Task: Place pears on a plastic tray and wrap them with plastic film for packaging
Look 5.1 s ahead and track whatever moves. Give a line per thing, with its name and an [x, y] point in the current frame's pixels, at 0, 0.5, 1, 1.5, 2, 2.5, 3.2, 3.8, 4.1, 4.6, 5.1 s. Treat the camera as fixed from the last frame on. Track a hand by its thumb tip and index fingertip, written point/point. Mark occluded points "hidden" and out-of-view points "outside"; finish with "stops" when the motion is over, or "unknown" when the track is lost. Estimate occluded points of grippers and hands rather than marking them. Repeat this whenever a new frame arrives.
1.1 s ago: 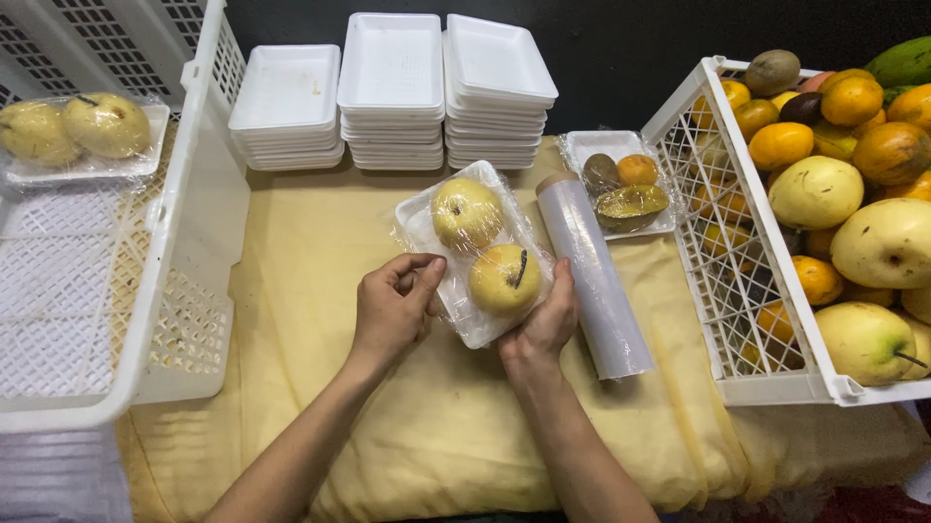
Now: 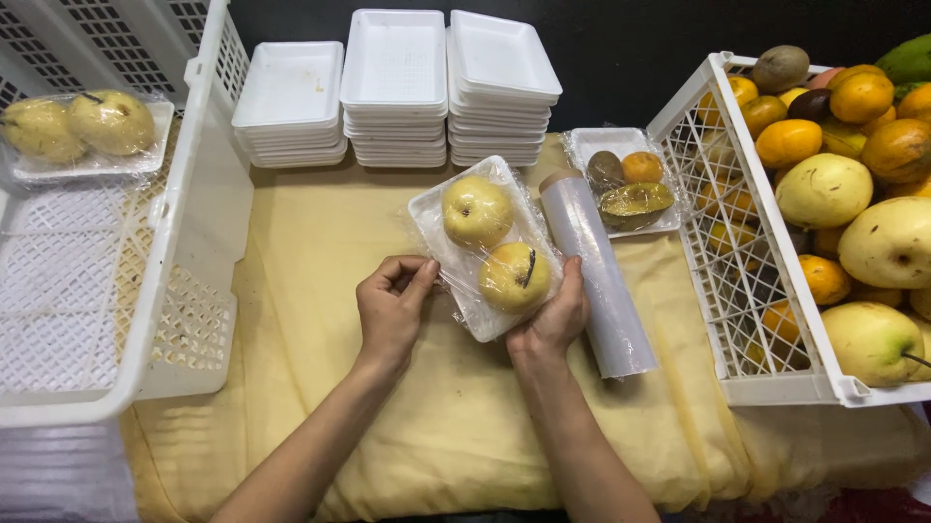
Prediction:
white tray of two yellow pears wrapped in plastic film: [487, 250] [482, 251] [480, 253] [473, 252] [459, 260] [460, 268] [398, 366] [178, 191] [54, 145] [27, 137] [9, 124]
left hand: [433, 264]/[433, 270] [435, 261]/[431, 264] [377, 238]/[392, 224] [367, 218]/[411, 179] [404, 222]/[394, 197] [379, 234]/[385, 210] [298, 331]/[327, 268] [2, 172]/[81, 135] outside outside outside
right hand: [582, 248]/[564, 252] [575, 251]/[559, 258] [566, 253]/[549, 258] [561, 249]/[542, 258] [554, 260]/[527, 252] [558, 257]/[528, 250] [511, 285]/[464, 288] [338, 127]/[301, 128] [191, 106]/[205, 70] [98, 91]/[133, 57] [33, 89]/[78, 40]

